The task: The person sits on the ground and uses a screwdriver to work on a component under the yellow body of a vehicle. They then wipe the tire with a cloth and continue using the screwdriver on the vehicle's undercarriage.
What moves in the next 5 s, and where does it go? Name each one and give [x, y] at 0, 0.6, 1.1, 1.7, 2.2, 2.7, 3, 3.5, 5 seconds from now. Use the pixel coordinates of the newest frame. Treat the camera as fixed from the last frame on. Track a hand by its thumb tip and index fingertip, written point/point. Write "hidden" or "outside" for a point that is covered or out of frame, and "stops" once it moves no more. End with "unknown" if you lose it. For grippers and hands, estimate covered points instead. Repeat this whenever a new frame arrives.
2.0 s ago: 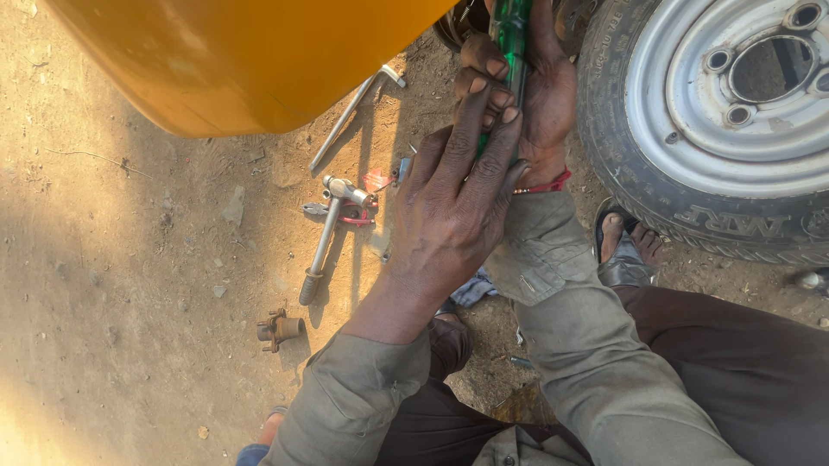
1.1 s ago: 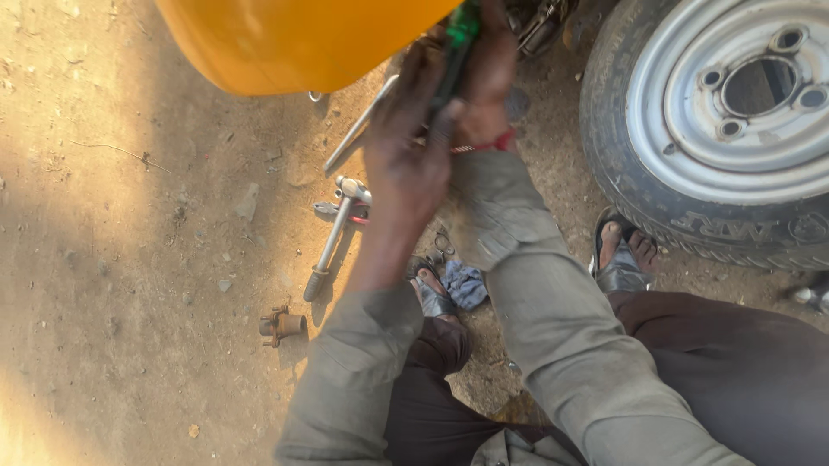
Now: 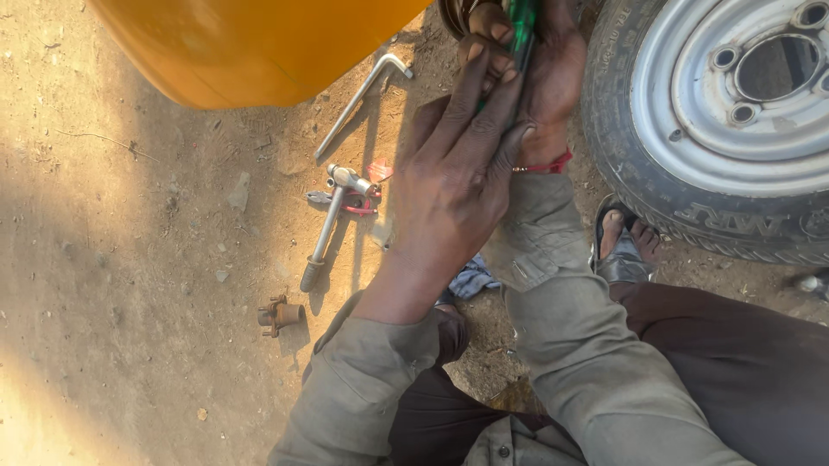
large green-handled screwdriver: [521, 32] [511, 35] [519, 33] [504, 48] [505, 66] [509, 62] [508, 67] [519, 63] [520, 62]
left hand: [516, 135]/[507, 87] [515, 128]/[506, 77] [530, 124]/[514, 72] [514, 143]/[496, 96] [517, 159]/[500, 112] [523, 153]/[500, 106] [523, 164]/[504, 115] [527, 157]/[510, 111] [537, 161]/[517, 113]
right hand: outside/[510, 12] outside/[502, 35] outside/[511, 18] outside/[499, 27] [542, 13]/[506, 52] [536, 0]/[501, 34] [546, 3]/[508, 39] [551, 7]/[512, 39] [553, 6]/[515, 39]

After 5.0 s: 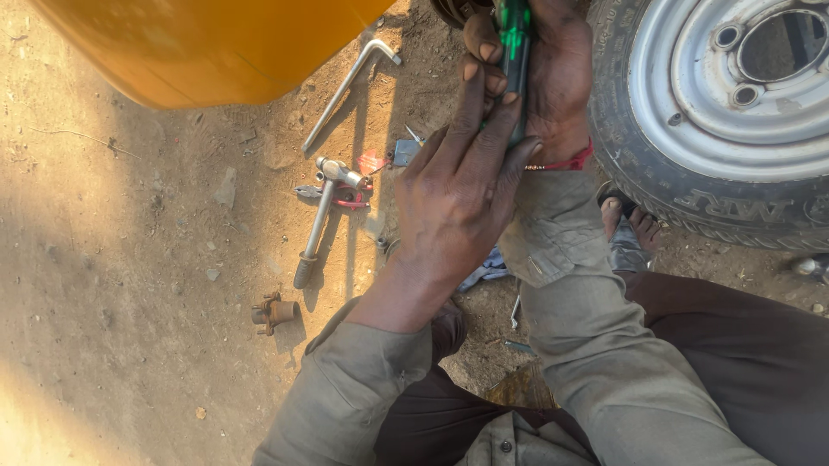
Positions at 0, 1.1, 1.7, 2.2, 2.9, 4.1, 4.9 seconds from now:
large green-handled screwdriver: [514, 44] [475, 65] [412, 84] [428, 61] [426, 62] [421, 60] [419, 66]
left hand: [534, 151]/[512, 100] [476, 147]/[457, 90] [434, 129]/[389, 58] [431, 137]/[411, 67] [425, 137]/[407, 69] [429, 134]/[408, 67] [425, 143]/[405, 76]
right hand: outside/[508, 20] outside/[475, 3] outside [438, 2]/outside [432, 10]/outside [421, 0]/outside [433, 7]/outside

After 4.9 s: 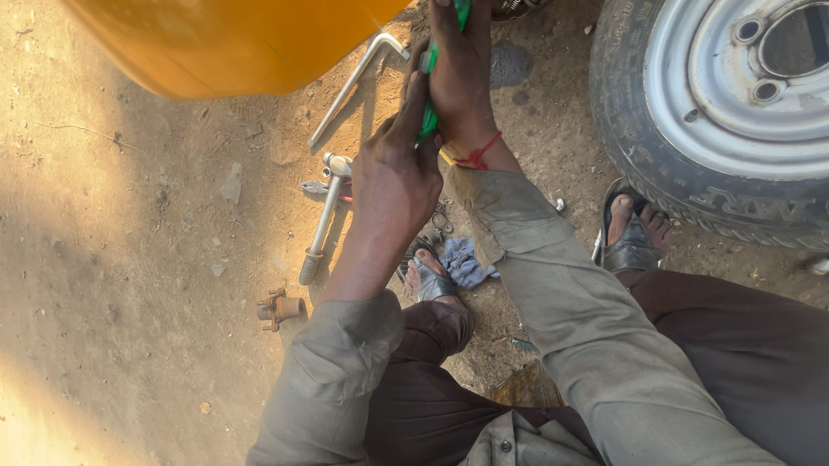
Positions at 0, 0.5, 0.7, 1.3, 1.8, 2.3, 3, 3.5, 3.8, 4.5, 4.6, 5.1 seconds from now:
large green-handled screwdriver: [431, 60] [451, 61] [452, 61] [514, 81] [500, 76] [483, 75] [498, 53] [509, 72] [513, 74] [526, 65] [532, 52] [515, 50]
left hand: [436, 138]/[418, 69] [449, 143]/[438, 74] [454, 143]/[440, 77] [503, 195]/[494, 121] [517, 347]/[528, 274] [496, 326]/[504, 263] [490, 321]/[507, 265] [491, 325]/[507, 272] [485, 324]/[498, 269] stops
right hand: outside [463, 4]/outside [463, 4]/outside [514, 59]/[498, 41] [534, 20]/[480, 35] [508, 17]/[461, 30] outside/[480, 25] [538, 15]/[480, 33] [542, 15]/[485, 37] [558, 10]/[507, 29] outside/[517, 24] outside/[503, 21]

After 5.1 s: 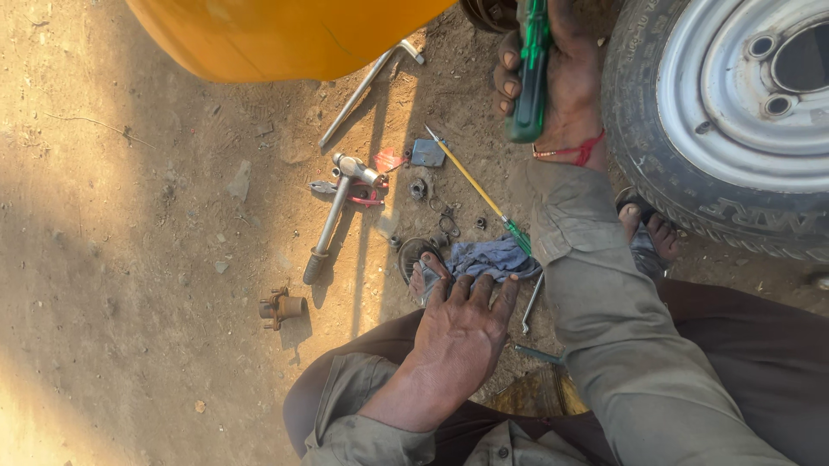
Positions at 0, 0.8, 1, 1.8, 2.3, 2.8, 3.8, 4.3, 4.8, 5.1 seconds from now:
large green-handled screwdriver: [532, 58] [511, 82] [527, 63] [548, 47] [514, 56] [599, 47] [647, 49] [668, 39] [588, 29] [553, 54]
right hand: outside/[521, 30] [543, 37]/[518, 17] [563, 14]/[523, 24] outside/[544, 6] outside/[514, 10] outside/[598, 5] outside outside outside outside

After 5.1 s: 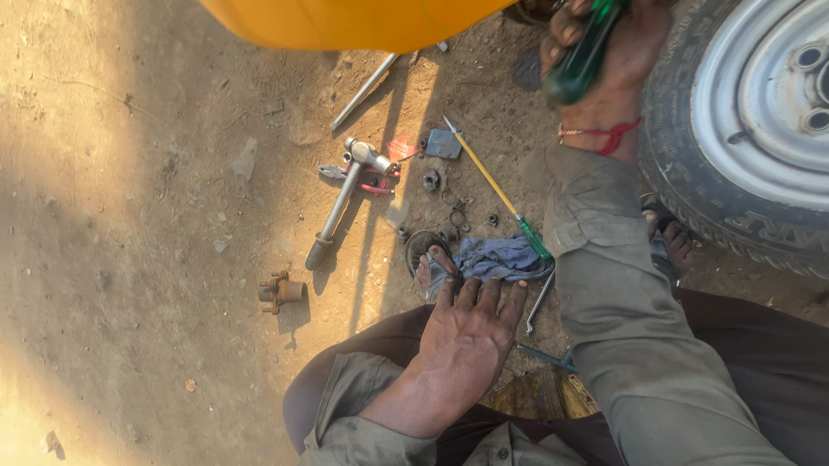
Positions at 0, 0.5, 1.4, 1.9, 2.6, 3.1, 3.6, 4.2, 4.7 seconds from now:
large green-handled screwdriver: [587, 49] [612, 44] [615, 46] [607, 45] [597, 48] [611, 49] [583, 52] [551, 58] [540, 66]
right hand: outside outside/[627, 3] outside/[620, 11] outside/[619, 15] outside/[611, 14] outside/[617, 15] outside outside/[567, 4] [568, 10]/outside

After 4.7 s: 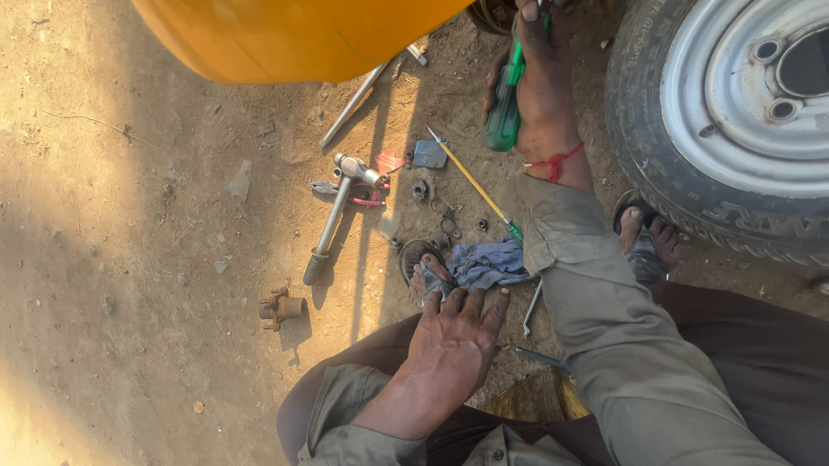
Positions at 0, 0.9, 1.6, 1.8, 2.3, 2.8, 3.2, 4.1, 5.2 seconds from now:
large green-handled screwdriver: [512, 75] [534, 82] [524, 74] [520, 77] [514, 74] [481, 66] [513, 65] [380, 186] [599, 276]
blue cloth rag: [488, 264] [488, 264] [488, 264] [488, 264] [488, 264] [488, 264] [488, 264] hidden [511, 242]
left hand: [483, 341]/[499, 287] [486, 340]/[498, 284] [481, 340]/[490, 286] [483, 340]/[489, 288] [476, 343]/[488, 290] [478, 331]/[492, 277] [478, 332]/[491, 278] [376, 212]/[316, 168] [508, 227]/[505, 214]
right hand: [531, 22]/[516, 2] [567, 39]/[533, 25] [552, 25]/[526, 14] [546, 30]/[526, 11] [501, 41]/[518, 15] [461, 45]/outside [495, 43]/[513, 9] [360, 205]/[372, 175] [620, 322]/[616, 250]

